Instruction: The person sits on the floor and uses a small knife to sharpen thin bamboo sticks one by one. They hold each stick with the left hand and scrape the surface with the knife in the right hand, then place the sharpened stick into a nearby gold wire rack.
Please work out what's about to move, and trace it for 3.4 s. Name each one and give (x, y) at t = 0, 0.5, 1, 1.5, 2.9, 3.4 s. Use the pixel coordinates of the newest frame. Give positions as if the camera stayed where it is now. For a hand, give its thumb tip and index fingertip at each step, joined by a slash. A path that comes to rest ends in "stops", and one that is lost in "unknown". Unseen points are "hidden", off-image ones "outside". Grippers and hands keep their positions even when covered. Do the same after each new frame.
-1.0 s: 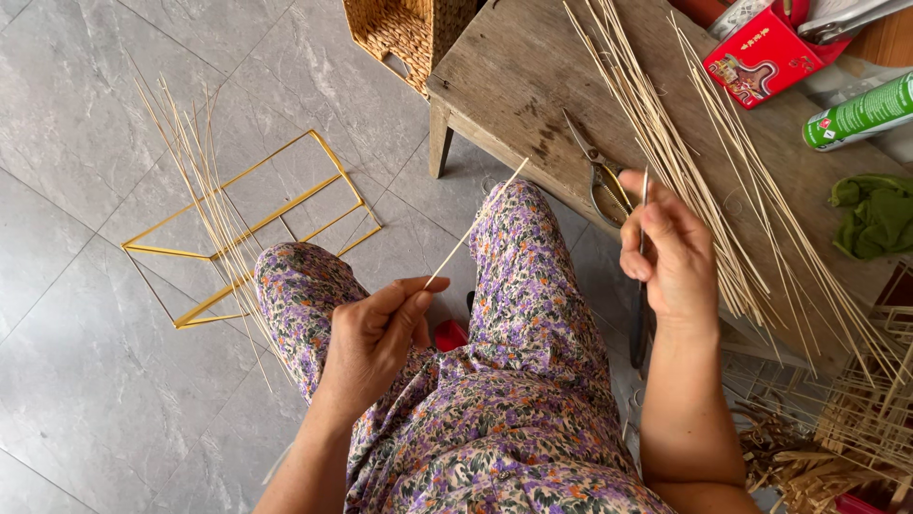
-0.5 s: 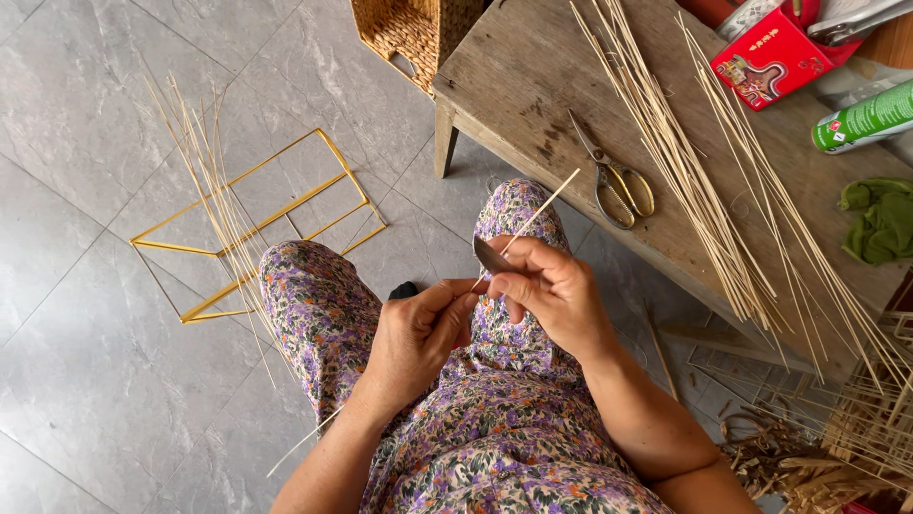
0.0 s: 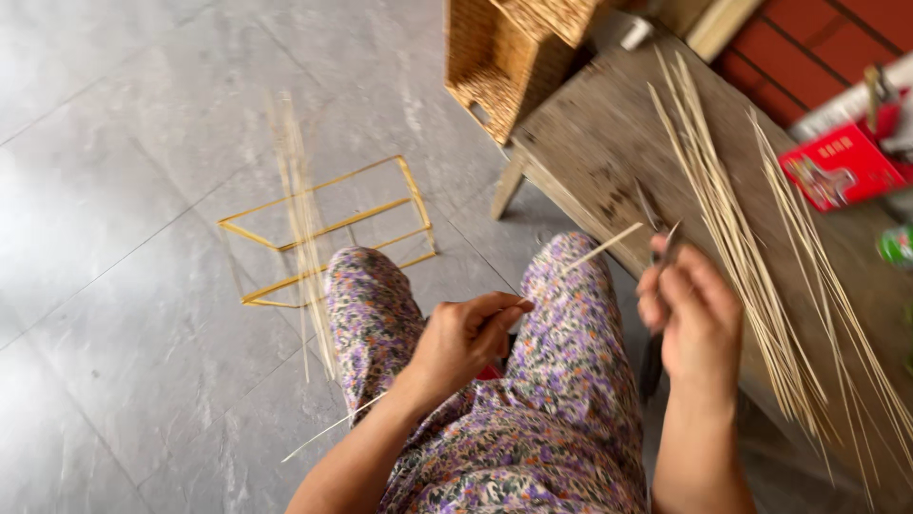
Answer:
thin bamboo stick: (465, 341) (501, 311) (519, 300) (546, 286) (562, 292) (563, 286)
small knife with dark handle: (659, 314) (637, 308) (585, 327) (647, 317) (641, 314) (586, 335)
left hand: (517, 315)/(525, 311) (527, 304)/(535, 300) (531, 303)/(537, 296) (532, 304)/(541, 302) (525, 313)/(529, 310) (531, 311)/(535, 308)
right hand: (673, 272)/(663, 241) (637, 256)/(629, 248) (568, 295)/(556, 276) (650, 276)/(658, 231) (648, 265)/(637, 252) (574, 295)/(560, 284)

